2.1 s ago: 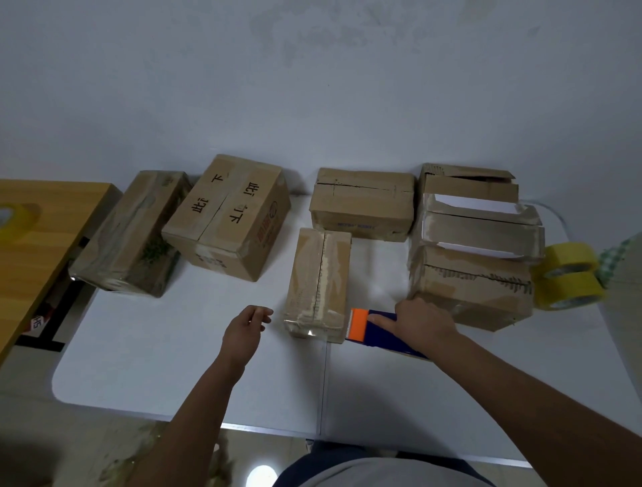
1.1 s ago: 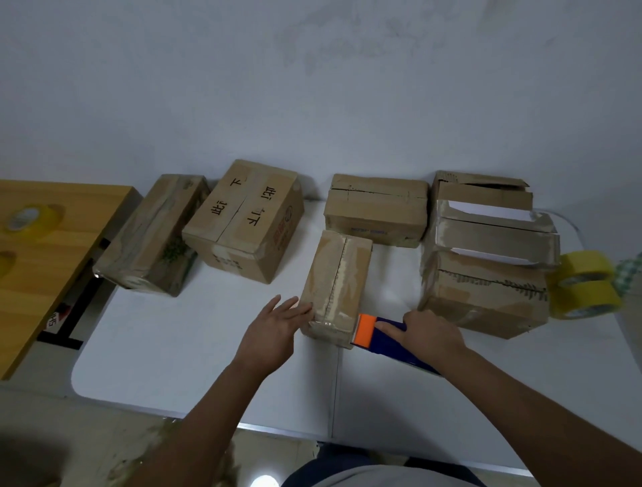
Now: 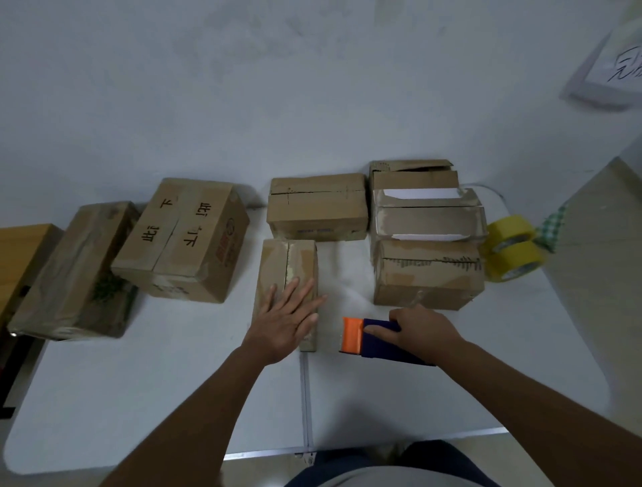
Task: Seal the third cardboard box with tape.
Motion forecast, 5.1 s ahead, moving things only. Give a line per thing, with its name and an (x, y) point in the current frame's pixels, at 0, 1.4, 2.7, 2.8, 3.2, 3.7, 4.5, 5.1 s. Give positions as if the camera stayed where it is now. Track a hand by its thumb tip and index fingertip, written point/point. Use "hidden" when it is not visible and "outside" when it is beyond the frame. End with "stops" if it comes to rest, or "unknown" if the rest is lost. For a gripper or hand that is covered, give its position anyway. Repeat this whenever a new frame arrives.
orange and blue tape dispenser: (386, 340) (392, 325) (388, 337) stops
left hand: (313, 314)/(323, 292) (321, 320)/(317, 329) (309, 307)/(321, 296) (299, 308)/(311, 295) (307, 344)/(306, 300) (323, 345)/(306, 311) (318, 343)/(304, 305) (318, 342)/(303, 306)
right hand: (368, 326)/(396, 332) (374, 307)/(393, 316) (337, 327)/(334, 329) (338, 327)/(335, 328) (338, 326)/(337, 327) (341, 323)/(340, 328) (319, 320)/(320, 303) (320, 357)/(319, 314)

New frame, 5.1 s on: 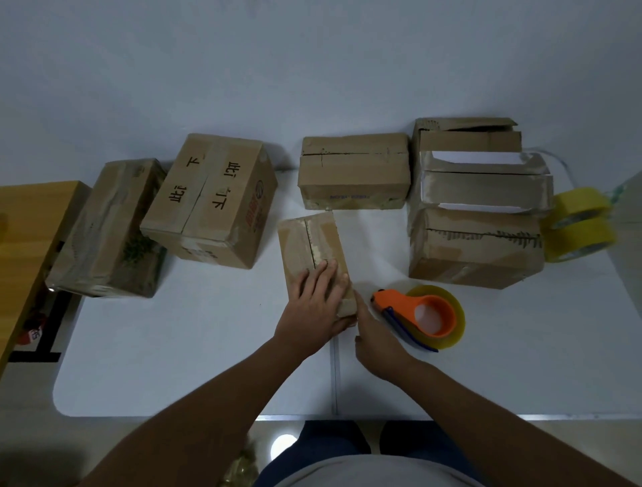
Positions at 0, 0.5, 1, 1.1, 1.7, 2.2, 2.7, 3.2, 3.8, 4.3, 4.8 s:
small narrow cardboard box: (317, 268) (314, 277) (306, 278) (308, 278) (313, 280) (312, 279) (315, 278) (318, 279) (321, 278) (320, 277) (315, 285)
left hand: (353, 316)/(338, 277) (348, 293)/(342, 260) (264, 328)/(290, 333) (270, 329)/(295, 333) (267, 323)/(280, 323) (273, 321)/(279, 320) (290, 315)/(296, 312) (285, 319)/(297, 304) (296, 332)/(290, 326) (299, 328)/(305, 307) (284, 297)/(279, 276)
right hand: (355, 331)/(354, 287) (350, 327)/(360, 283) (292, 329)/(290, 281) (297, 329)/(293, 285) (298, 331)/(301, 289) (299, 329)/(301, 290) (300, 328)/(302, 290) (302, 328)/(303, 289) (312, 336)/(303, 288) (327, 333)/(301, 287) (325, 289)/(336, 256)

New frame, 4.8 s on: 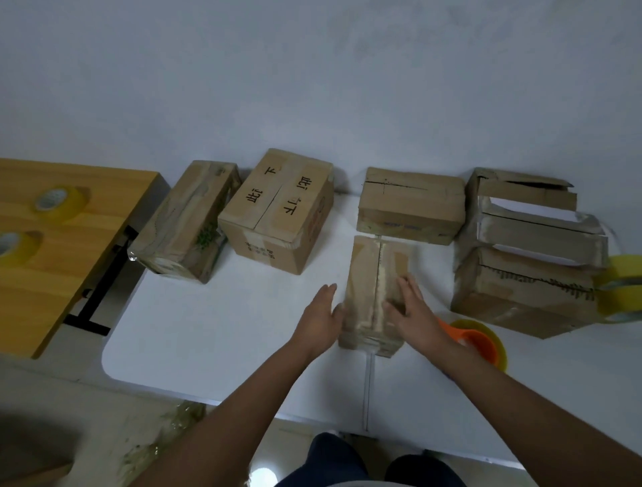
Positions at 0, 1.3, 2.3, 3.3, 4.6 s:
small narrow cardboard box: (375, 294) (351, 320) (352, 286) (366, 272) (366, 272)
orange and blue tape dispenser: (469, 344) (469, 344) (464, 343) (472, 325) (460, 326)
left hand: (343, 300)/(337, 281) (368, 335)/(368, 302) (344, 330)/(385, 305) (417, 287)/(427, 297) (337, 291)/(342, 293)
right hand: (381, 301)/(393, 273) (392, 331)/(397, 312) (441, 346)/(459, 355) (485, 302)/(476, 317) (448, 304)/(470, 321)

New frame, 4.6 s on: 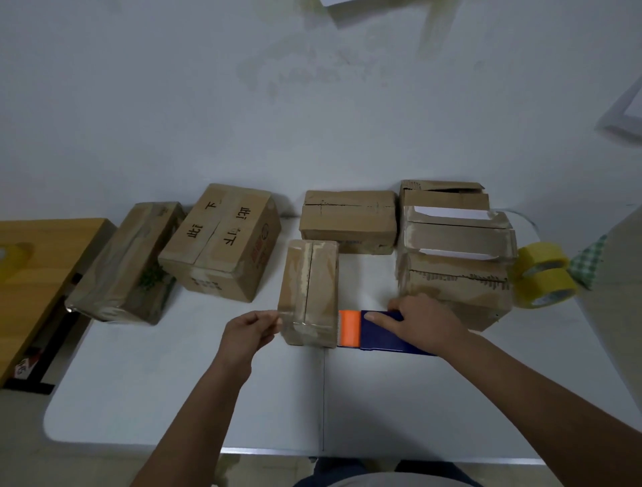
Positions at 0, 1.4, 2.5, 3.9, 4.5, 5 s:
orange and blue tape dispenser: (384, 331) (380, 322) (374, 320) (386, 329) (407, 335) (389, 333)
left hand: (273, 315)/(279, 316) (284, 316)/(260, 314) (247, 319)/(259, 315) (336, 312)/(342, 288) (338, 314)/(339, 322) (342, 312)/(344, 316)
right hand: (367, 312)/(395, 325) (361, 306)/(393, 316) (355, 303)/(383, 311) (374, 314)/(403, 327) (392, 317)/(417, 330) (380, 319)/(399, 322)

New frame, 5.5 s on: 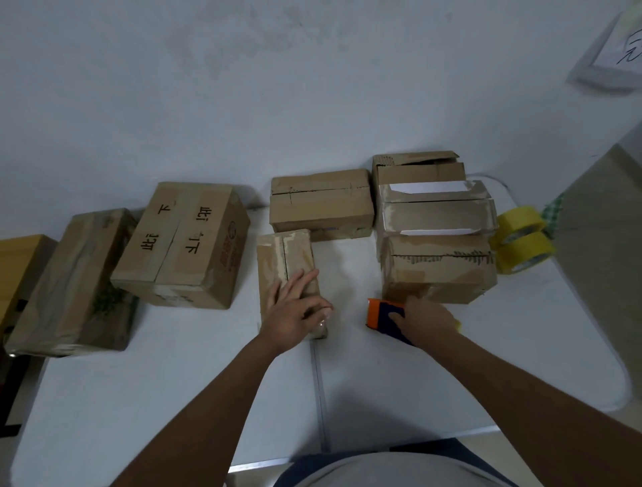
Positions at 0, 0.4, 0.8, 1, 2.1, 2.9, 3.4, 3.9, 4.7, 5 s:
small narrow cardboard box: (289, 284) (287, 286) (287, 288) (288, 298) (294, 306) (294, 304) (291, 305) (290, 306) (300, 311) (301, 310)
orange and blue tape dispenser: (405, 322) (396, 328) stops
left hand: (328, 307)/(330, 311) (329, 318)/(333, 320) (328, 308)/(331, 313) (324, 315)/(336, 306) (334, 349)/(325, 312) (331, 349)/(321, 307) (329, 348)/(321, 307) (328, 348)/(319, 306) (240, 362)/(263, 362) (248, 365)/(270, 370)
right hand: (392, 308)/(411, 311) (379, 346)/(395, 328) (338, 318)/(336, 324) (350, 325)/(349, 330) (359, 333)/(355, 341) (332, 327)/(329, 331) (329, 339)/(326, 318) (328, 330)/(319, 315) (272, 363)/(271, 319) (276, 362)/(279, 322)

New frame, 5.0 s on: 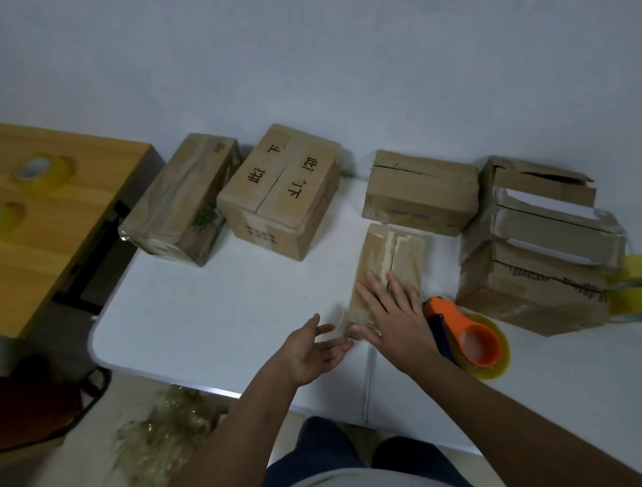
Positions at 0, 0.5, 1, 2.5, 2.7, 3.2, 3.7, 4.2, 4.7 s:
small narrow cardboard box: (386, 283) (385, 282) (385, 281) (388, 281) (389, 283) (387, 286) (323, 283) (204, 312) (209, 306)
left hand: (320, 316)/(338, 328) (322, 308)/(328, 311) (328, 310)/(328, 304) (342, 328)/(346, 292) (353, 310)/(344, 319) (346, 300)/(346, 295) (319, 319)/(325, 272) (295, 300)/(288, 268) (388, 255)/(385, 234)
right hand: (354, 322)/(361, 287) (352, 323)/(360, 284) (352, 323)/(360, 285) (358, 337)/(361, 283) (358, 336)/(362, 282) (403, 290)/(417, 267) (390, 276)/(389, 270) (328, 277)/(322, 283) (447, 240)/(439, 248)

